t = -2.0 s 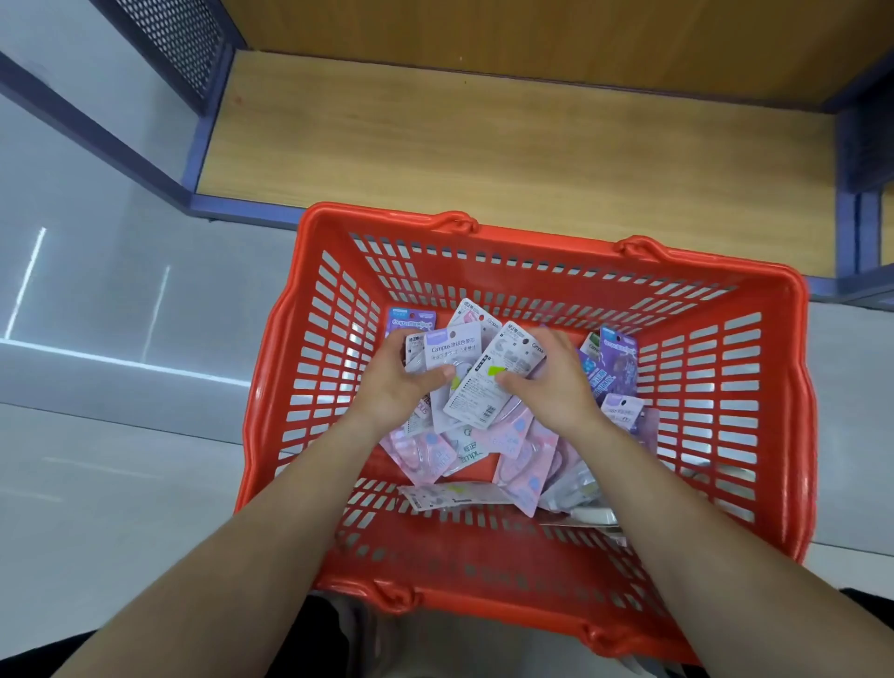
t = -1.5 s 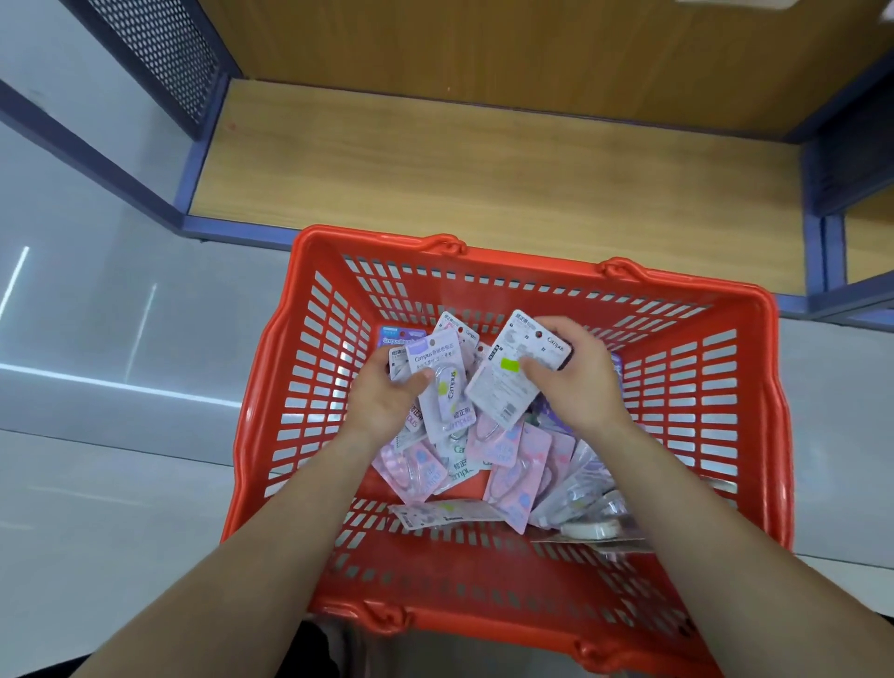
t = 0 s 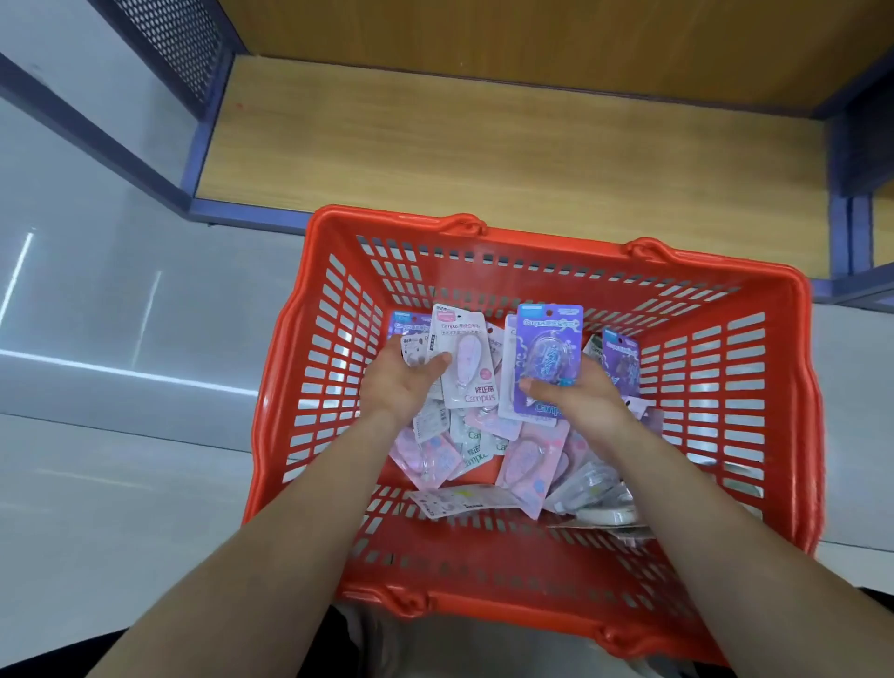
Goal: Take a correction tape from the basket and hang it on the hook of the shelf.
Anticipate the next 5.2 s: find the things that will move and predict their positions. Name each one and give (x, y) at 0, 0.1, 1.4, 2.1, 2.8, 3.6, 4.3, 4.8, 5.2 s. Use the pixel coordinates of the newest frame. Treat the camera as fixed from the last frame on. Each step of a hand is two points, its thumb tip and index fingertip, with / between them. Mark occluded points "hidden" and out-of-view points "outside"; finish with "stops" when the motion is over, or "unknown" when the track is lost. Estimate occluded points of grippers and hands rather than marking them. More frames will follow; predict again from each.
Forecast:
purple correction tape pack: (548, 358) (544, 362) (714, 429) (793, 385) (738, 388) (736, 412) (747, 385) (791, 346) (890, 386)
white and lavender correction tape pack: (420, 375) (422, 375) (451, 445) (528, 416) (498, 410) (493, 399) (471, 363) (563, 337) (645, 325)
white and lavender correction tape pack: hidden hidden (569, 424) (647, 386) (598, 381) (585, 418) (611, 406) hidden hidden
white and pink correction tape pack: (464, 356) (466, 356) (521, 449) (599, 397) (558, 409) hidden hidden hidden hidden
left hand: (448, 352)/(432, 345) (457, 350)/(433, 343) (580, 466)/(553, 380) (540, 459)/(592, 358) (629, 446)/(521, 311) (601, 434)/(516, 323) (502, 355)/(458, 253) (604, 349)/(581, 277) (724, 335)/(637, 272)
right hand: (520, 385)/(527, 361) (521, 388)/(525, 362) (662, 527)/(599, 391) (713, 474)/(651, 353) (721, 511)/(581, 357) (676, 467)/(609, 378) (687, 427)/(626, 336) (697, 353)/(735, 260) (749, 372)/(792, 268)

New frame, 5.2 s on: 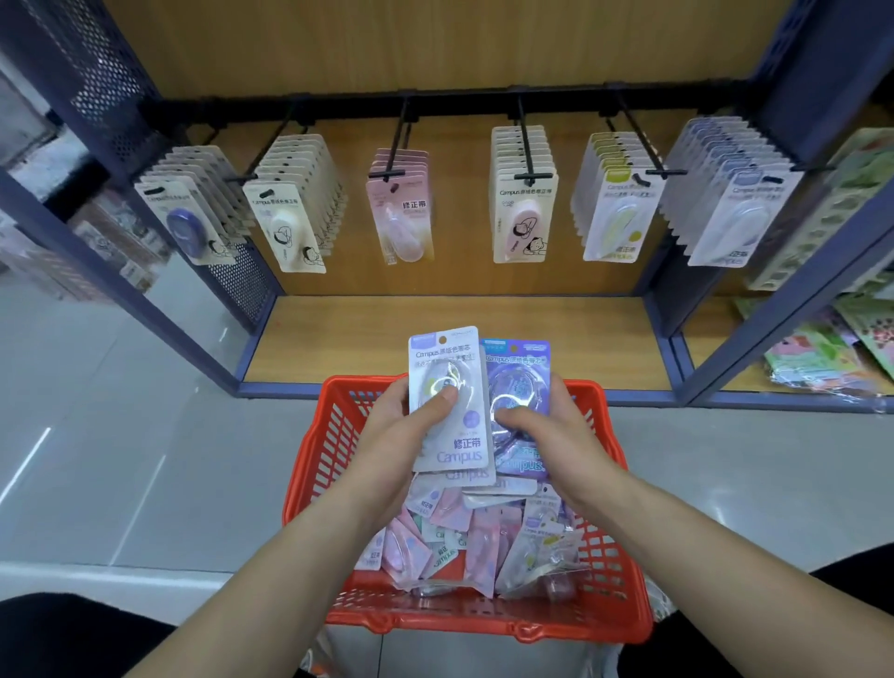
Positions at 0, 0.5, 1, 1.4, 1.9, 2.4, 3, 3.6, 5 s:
purple correction tape pack: (518, 405) (518, 386) (540, 368) (526, 234) outside outside outside stops
white and lavender correction tape pack: (448, 398) (459, 388) (472, 369) (395, 241) outside outside outside outside outside
left hand: (459, 394)/(453, 382) (467, 385)/(456, 369) (487, 370)/(448, 338) (420, 253)/(362, 205) outside outside outside outside outside
right hand: (492, 412)/(503, 375) (507, 398)/(504, 381) (524, 381)/(531, 360) (528, 234)/(548, 212) outside outside outside outside outside

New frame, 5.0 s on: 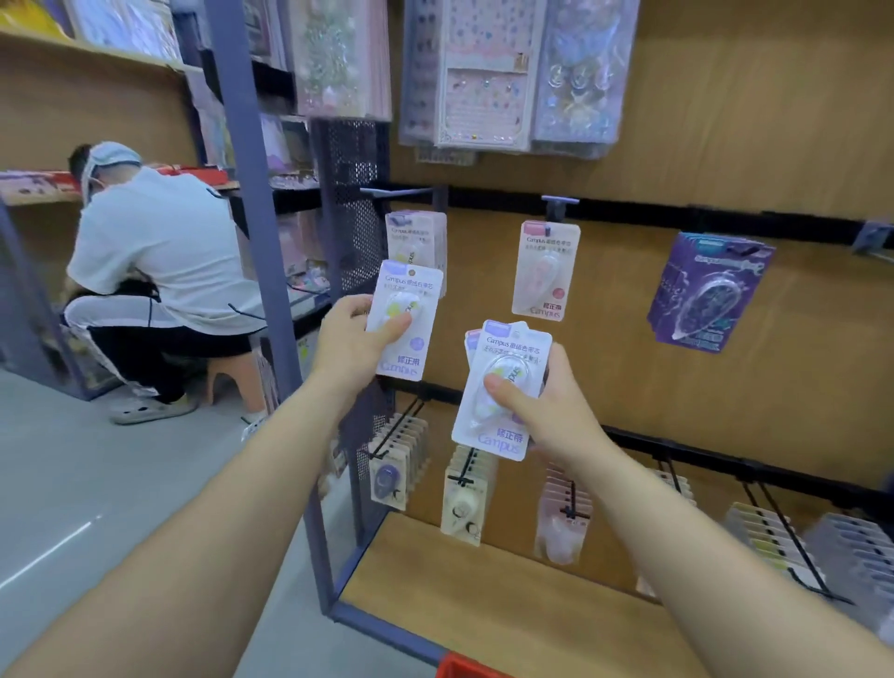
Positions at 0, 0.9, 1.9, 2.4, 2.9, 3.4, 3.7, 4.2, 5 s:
white and lavender correction tape pack: (404, 320) (408, 260) (408, 260) (408, 260) hidden hidden hidden hidden hidden
white and lavender correction tape pack: (501, 393) (479, 359) (361, 264) (380, 261) (409, 260) stops
white and lavender correction tape pack: hidden hidden (498, 360) (501, 361) (498, 361) (485, 366) (459, 357) (375, 274) (387, 265)
white and pink correction tape pack: hidden hidden hidden hidden hidden hidden (504, 358) (499, 355) (533, 314)
left hand: (407, 311)/(391, 302) (433, 321)/(428, 318) (349, 277)/(341, 271) (362, 268)/(366, 273) (394, 305)/(370, 306) (490, 386)/(454, 358) (455, 372)/(444, 345) (359, 283)/(348, 265) (367, 265)/(363, 255)
right hand: (488, 376)/(514, 344) (472, 353)/(494, 320) (485, 346)/(508, 311) (489, 347)/(511, 312) (485, 349)/(507, 311) (476, 347)/(500, 329) (497, 342)/(497, 328) (502, 358)/(522, 317) (536, 318)/(562, 273)

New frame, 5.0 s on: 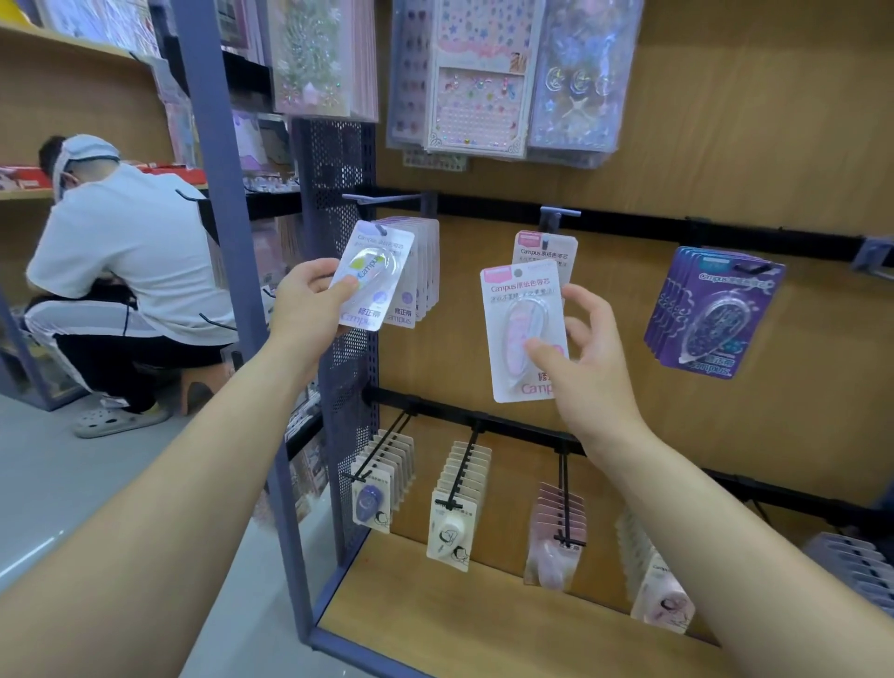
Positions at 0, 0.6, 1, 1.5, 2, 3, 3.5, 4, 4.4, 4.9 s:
white and lavender correction tape pack: (370, 275) (389, 275) stops
white and pink correction tape pack: (527, 331) (541, 297) (542, 289) stops
left hand: (348, 277)/(344, 265) (372, 302)/(352, 282) (430, 374)/(416, 342) outside/(513, 638) outside outside outside outside outside outside
right hand: (531, 337)/(559, 289) (553, 299)/(581, 263) (540, 322)/(576, 293) (580, 654)/(591, 631) outside outside outside outside outside outside

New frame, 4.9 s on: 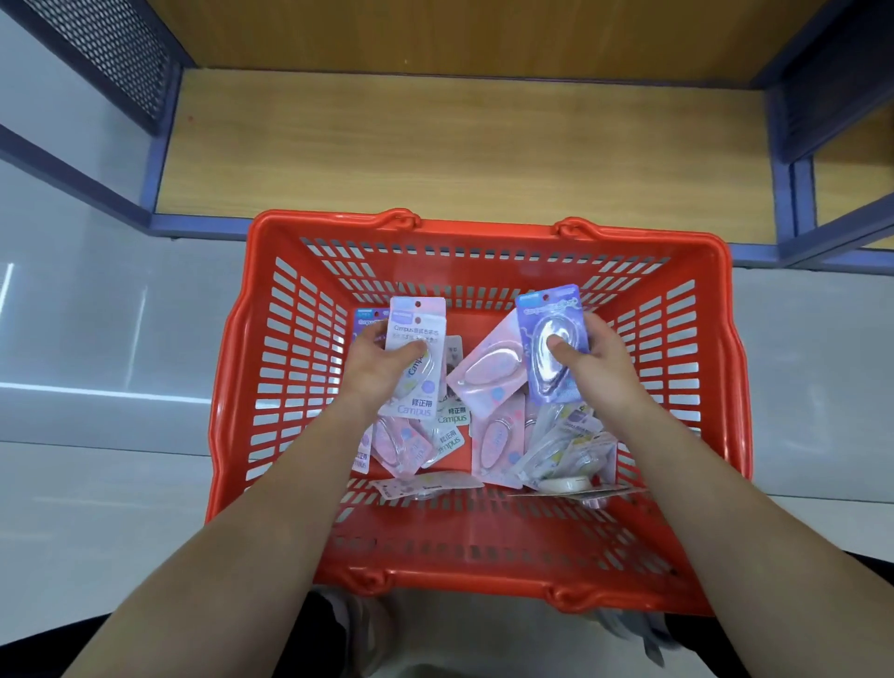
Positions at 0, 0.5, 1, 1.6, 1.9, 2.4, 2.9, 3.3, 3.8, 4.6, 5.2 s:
purple correction tape pack: (553, 344) (503, 343) (504, 347) (478, 378) (514, 408) (602, 449) (552, 403) (536, 253) hidden hidden hidden
white and lavender correction tape pack: (413, 363) (422, 338) (415, 339) (320, 347) (197, 431) (109, 519) (277, 414) hidden hidden hidden hidden
pink correction tape pack: (492, 366) (451, 371) (439, 371) (369, 375) (325, 430) (323, 486) (355, 439) (277, 329) hidden hidden hidden
pink correction tape pack: (419, 319) (440, 317) (435, 320) (376, 290) (331, 276) (321, 262) (335, 342) (258, 97) hidden hidden hidden
white and green correction tape pack: hidden hidden hidden (424, 401) (428, 460) (481, 442) (447, 471) stops
left hand: (422, 346)/(412, 332) (450, 342)/(433, 330) (458, 370)/(427, 337) (400, 375)/(386, 333) (353, 420)/(357, 334) (357, 448)/(357, 330) (385, 416)/(357, 363) (359, 259)/(267, 160) unknown
right hand: (551, 338)/(548, 319) (502, 344)/(504, 327) (502, 350)/(505, 339) (451, 368)/(445, 348) (451, 416)/(458, 371) (511, 460)/(510, 359) (502, 410)/(519, 370) (506, 283)/(531, 218) unknown

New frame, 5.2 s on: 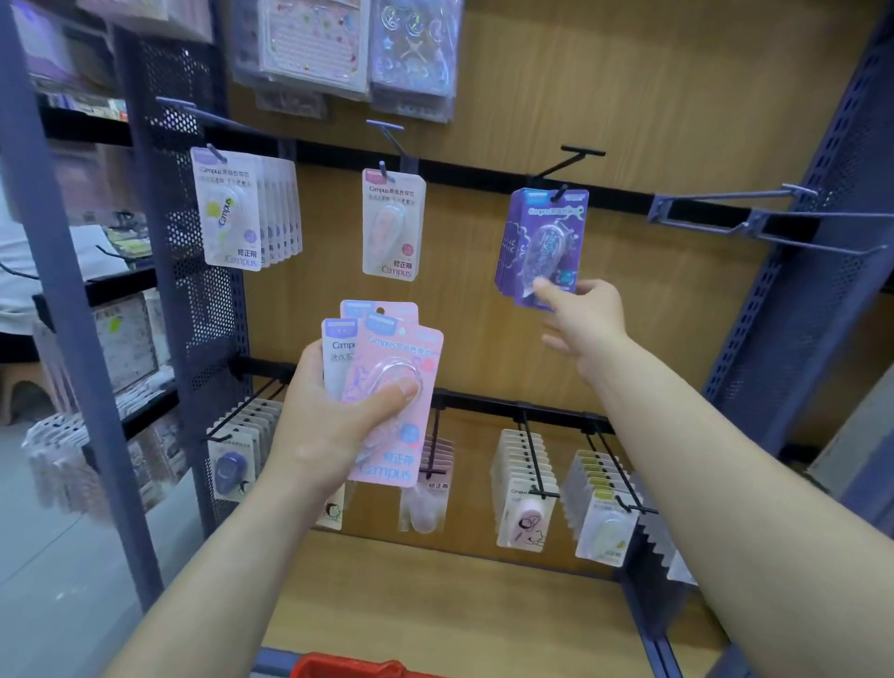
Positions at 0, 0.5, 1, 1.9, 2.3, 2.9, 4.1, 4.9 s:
white and lavender correction tape pack: (338, 361) (417, 426) (536, 513) outside (544, 626) (776, 392) (801, 381) (776, 393)
pink correction tape pack: (391, 401) (462, 463) (484, 498) (362, 657) (414, 595) (660, 330) (728, 270) (716, 257)
pink correction tape pack: (380, 319) (473, 395) (528, 446) (486, 596) (523, 543) (785, 321) (802, 317) (764, 314)
left hand: (416, 389)/(372, 352) (482, 451)/(469, 439) (496, 487)/(470, 464) (369, 660)/(366, 637) (420, 600)/(406, 565) (672, 320)/(649, 297) (738, 250)/(720, 253) (772, 344)/(758, 335)
right hand: (534, 276)/(560, 280) (481, 446)/(470, 451) (520, 493)/(522, 483) (496, 653)/(501, 621) (541, 592)/(544, 563) (787, 364)/(794, 346) (810, 354)/(822, 339) (793, 380)/(782, 355)

